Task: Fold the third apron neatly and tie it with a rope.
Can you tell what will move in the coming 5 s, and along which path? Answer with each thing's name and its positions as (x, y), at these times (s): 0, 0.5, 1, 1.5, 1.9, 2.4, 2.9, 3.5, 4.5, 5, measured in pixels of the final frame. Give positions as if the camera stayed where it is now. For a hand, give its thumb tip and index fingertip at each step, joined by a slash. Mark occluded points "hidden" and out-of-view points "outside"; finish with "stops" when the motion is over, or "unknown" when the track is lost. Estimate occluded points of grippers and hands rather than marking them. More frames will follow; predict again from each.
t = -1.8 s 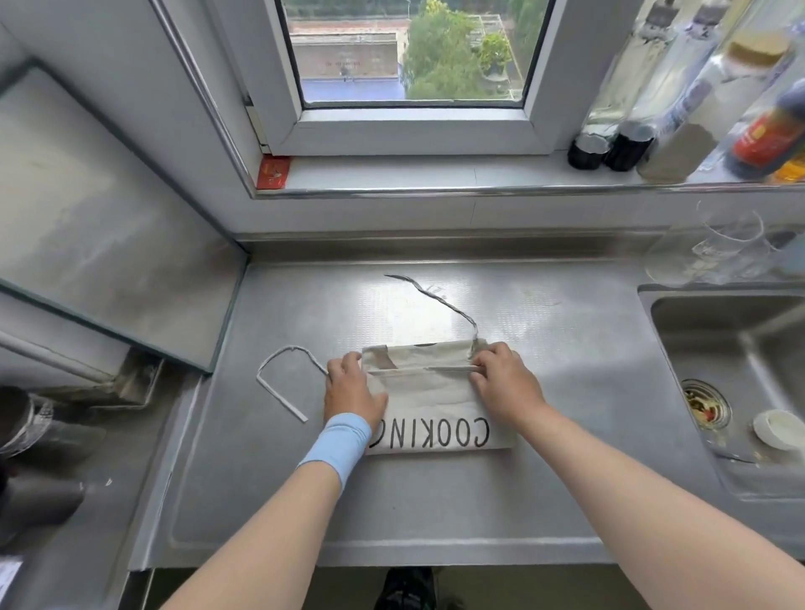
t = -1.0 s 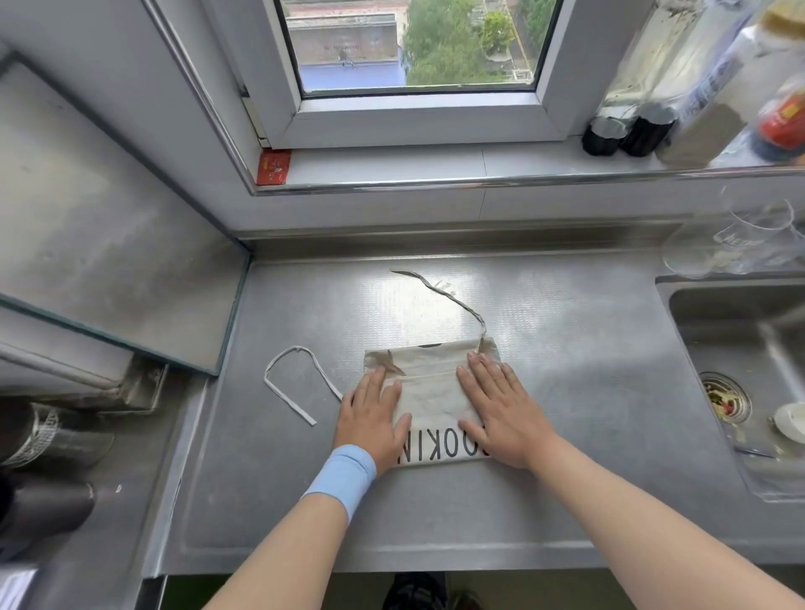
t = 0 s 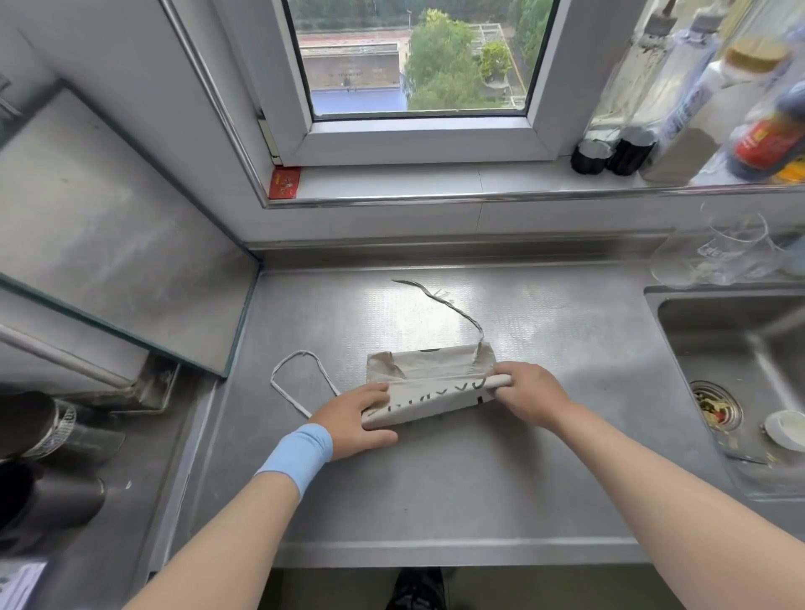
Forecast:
beige apron with black print and ties: (434, 390) (431, 374) (443, 372) (440, 369) (426, 370) (431, 370) (434, 357) (440, 356) (431, 342) (434, 353)
left hand: (394, 438)/(390, 397) (384, 367)/(374, 340) (425, 362)/(432, 352) (427, 390)/(426, 362) (395, 363)/(401, 342) (419, 401)/(417, 367) (401, 349)/(396, 340) (419, 382)/(427, 357) (417, 343)/(426, 343) (450, 344)/(452, 329)
right hand: (496, 390)/(485, 390) (492, 364)/(493, 355) (493, 367)/(465, 336) (448, 373)/(450, 341) (457, 365)/(462, 332) (453, 389)/(453, 371) (473, 347)/(476, 347) (463, 361)/(450, 347) (470, 311)/(450, 297) (459, 304)/(436, 297)

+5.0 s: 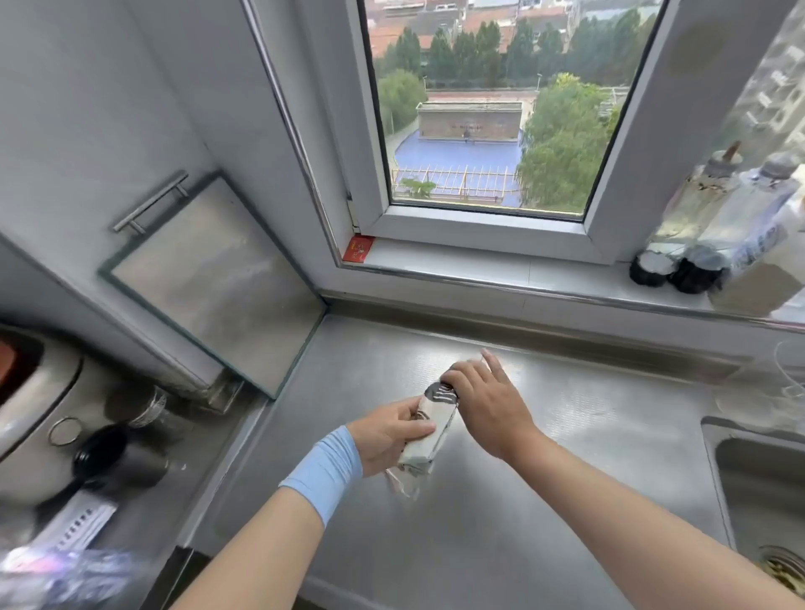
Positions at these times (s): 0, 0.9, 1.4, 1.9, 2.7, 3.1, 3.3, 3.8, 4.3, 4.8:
beige apron with black print and ties: (430, 434) (366, 333) (370, 285) (373, 270) (384, 333) (355, 297) (347, 308) (367, 372) (331, 366) (355, 396)
left hand: (440, 431)/(450, 416) (382, 341)/(389, 340) (376, 308)/(379, 292) (372, 299)/(372, 261) (378, 295)/(387, 320) (337, 278)/(367, 295) (334, 284)/(358, 301) (364, 341)/(371, 362) (325, 343)/(334, 363) (336, 391)/(350, 378)
right hand: (467, 393)/(449, 380) (374, 303)/(362, 324) (361, 253)/(370, 271) (390, 284)/(391, 295) (370, 278)/(376, 282) (352, 338)/(336, 341) (360, 350)/(354, 364) (388, 334)/(396, 347) (338, 372)/(338, 382) (372, 363)/(348, 395)

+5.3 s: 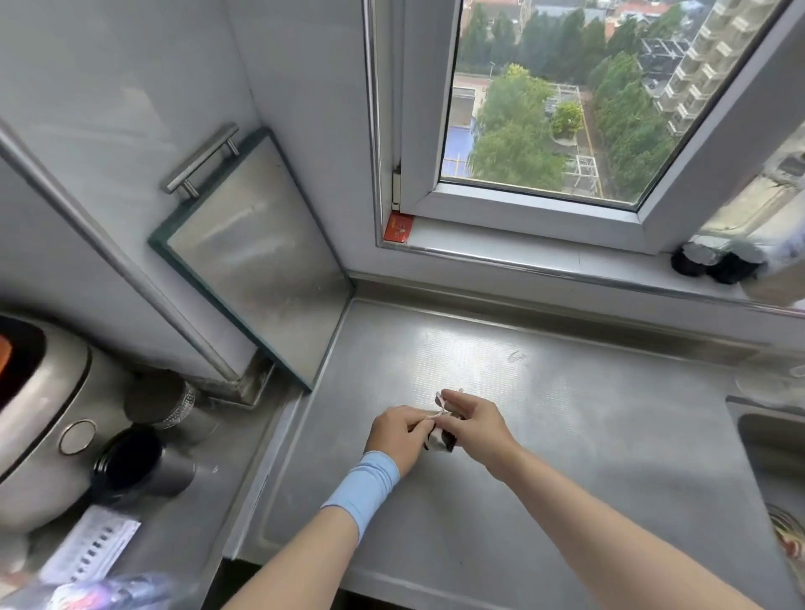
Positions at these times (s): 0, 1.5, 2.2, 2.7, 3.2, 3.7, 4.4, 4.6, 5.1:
beige apron with black print and ties: (441, 435) (465, 469) (468, 465) (472, 464) (476, 461) (483, 467) (483, 474) (477, 472) (469, 455)
left hand: (431, 420)/(440, 418) (457, 444)/(464, 442) (458, 436)/(463, 440) (454, 442)/(455, 435) (469, 436)/(472, 443) (464, 461)/(464, 444) (466, 452)/(468, 443) (475, 457)/(475, 451) (451, 447)/(453, 468)
right hand: (436, 421)/(438, 409) (458, 435)/(455, 435) (468, 435)/(467, 439) (470, 431)/(476, 439) (470, 431)/(470, 434) (471, 436)/(472, 444) (480, 459)/(489, 460) (477, 451)/(488, 452) (482, 446)/(471, 446)

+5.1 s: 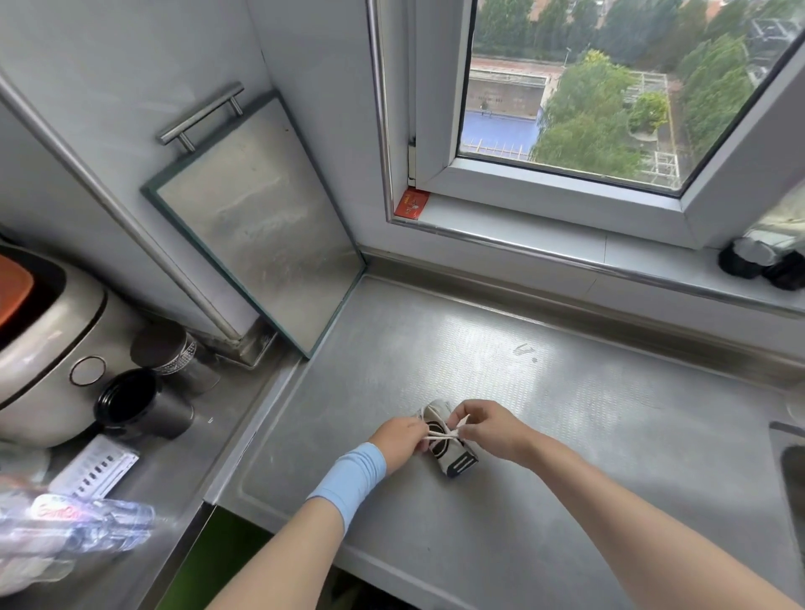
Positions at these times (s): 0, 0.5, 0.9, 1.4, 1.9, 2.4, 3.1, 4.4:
beige apron with black print and ties: (448, 440) (443, 434) (438, 430) (444, 414) (451, 401) (456, 402) (446, 393) (448, 394)
left hand: (429, 429)/(427, 451) (422, 420)/(427, 437) (406, 407)/(407, 421) (406, 389)/(404, 407) (416, 384)/(431, 392) (450, 391)/(443, 379) (424, 380)/(422, 386) (444, 368)/(441, 378)
right hand: (465, 434)/(453, 432) (462, 423)/(451, 425) (457, 423)/(449, 423) (460, 407)/(442, 400) (471, 404)/(461, 408) (467, 405)/(476, 396) (462, 382)/(449, 379) (444, 374)/(446, 371)

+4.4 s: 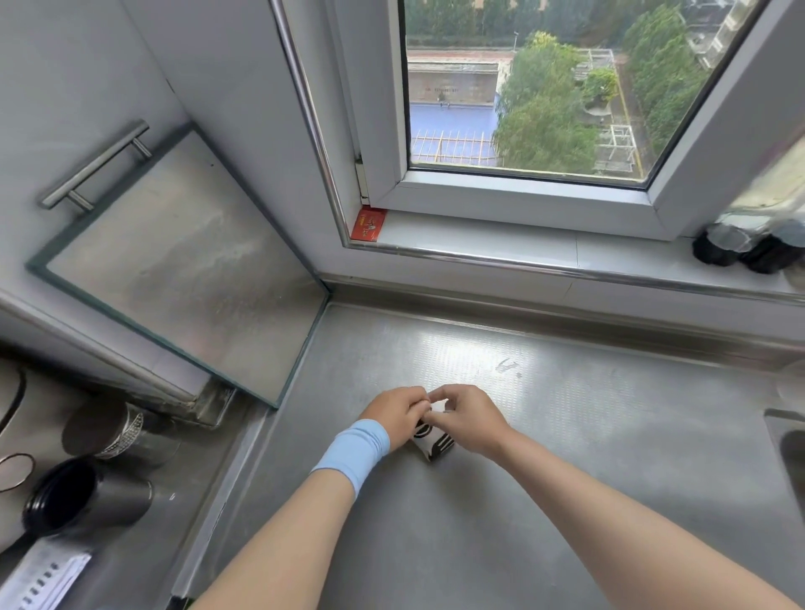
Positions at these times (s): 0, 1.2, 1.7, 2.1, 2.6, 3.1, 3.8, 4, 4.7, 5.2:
beige apron with black print and ties: (431, 434) (442, 429) (453, 451) (448, 463) (465, 462) (464, 461) (456, 450) (457, 450) (458, 466) (428, 452)
left hand: (424, 403)/(422, 416) (436, 418)/(439, 439) (449, 438)/(433, 456) (443, 438)/(447, 449) (465, 462)/(465, 473) (449, 450)/(459, 466) (427, 444)/(438, 451) (422, 442)/(438, 449) (432, 451)/(443, 443) (419, 474)/(418, 438)
right hand: (424, 412)/(425, 408) (456, 435)/(467, 443) (449, 425)/(454, 425) (449, 446)/(454, 443) (462, 478)/(459, 445) (475, 470)/(480, 473) (488, 466)/(494, 477) (493, 469)/(501, 480) (477, 452)/(444, 429) (427, 461)/(426, 437)

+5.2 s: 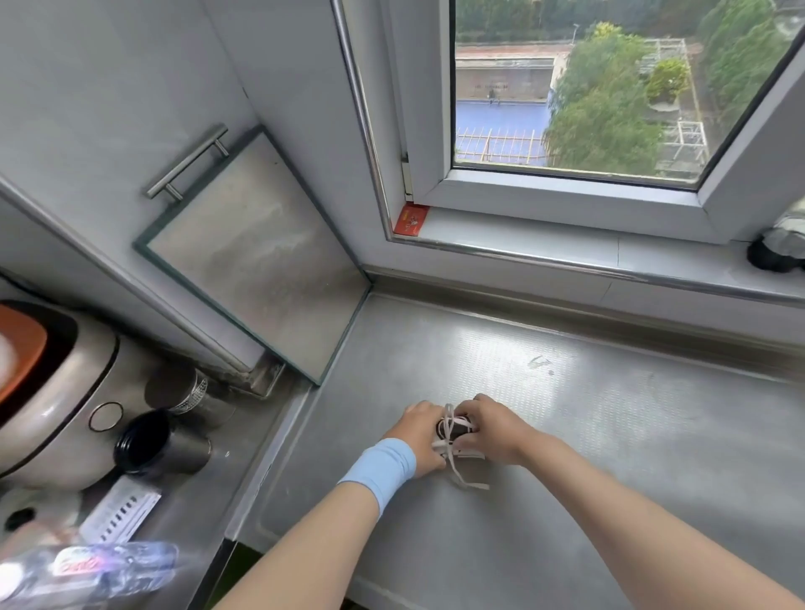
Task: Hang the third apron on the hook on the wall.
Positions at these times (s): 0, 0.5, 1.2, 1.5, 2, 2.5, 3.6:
beige apron with black print and ties: (455, 436) (370, 313) outside outside hidden hidden outside
left hand: (446, 455)/(447, 422) (362, 335)/(362, 294) outside outside unknown
right hand: (454, 445)/(455, 423) (354, 283)/(362, 282) outside outside unknown

